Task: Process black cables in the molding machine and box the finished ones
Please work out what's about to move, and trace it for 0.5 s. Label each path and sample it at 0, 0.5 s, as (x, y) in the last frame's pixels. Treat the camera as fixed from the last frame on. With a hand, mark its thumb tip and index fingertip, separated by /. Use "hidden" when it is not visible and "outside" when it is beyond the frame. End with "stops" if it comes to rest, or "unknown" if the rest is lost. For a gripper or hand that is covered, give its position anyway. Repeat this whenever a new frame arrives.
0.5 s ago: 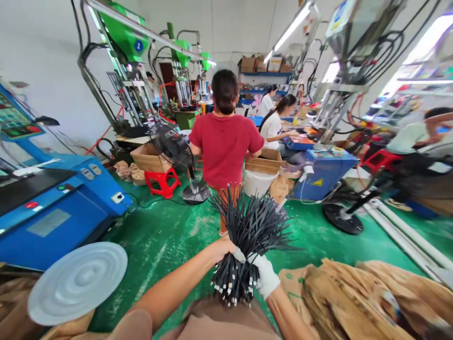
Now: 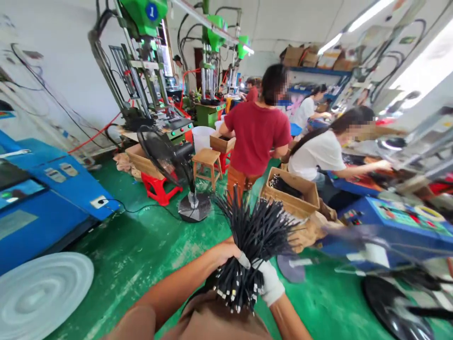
bundle of black cables: (249, 250) (257, 169)
left hand: (248, 265)/(253, 251) (256, 173)/(260, 171)
right hand: (252, 260)/(246, 250) (259, 174)/(256, 175)

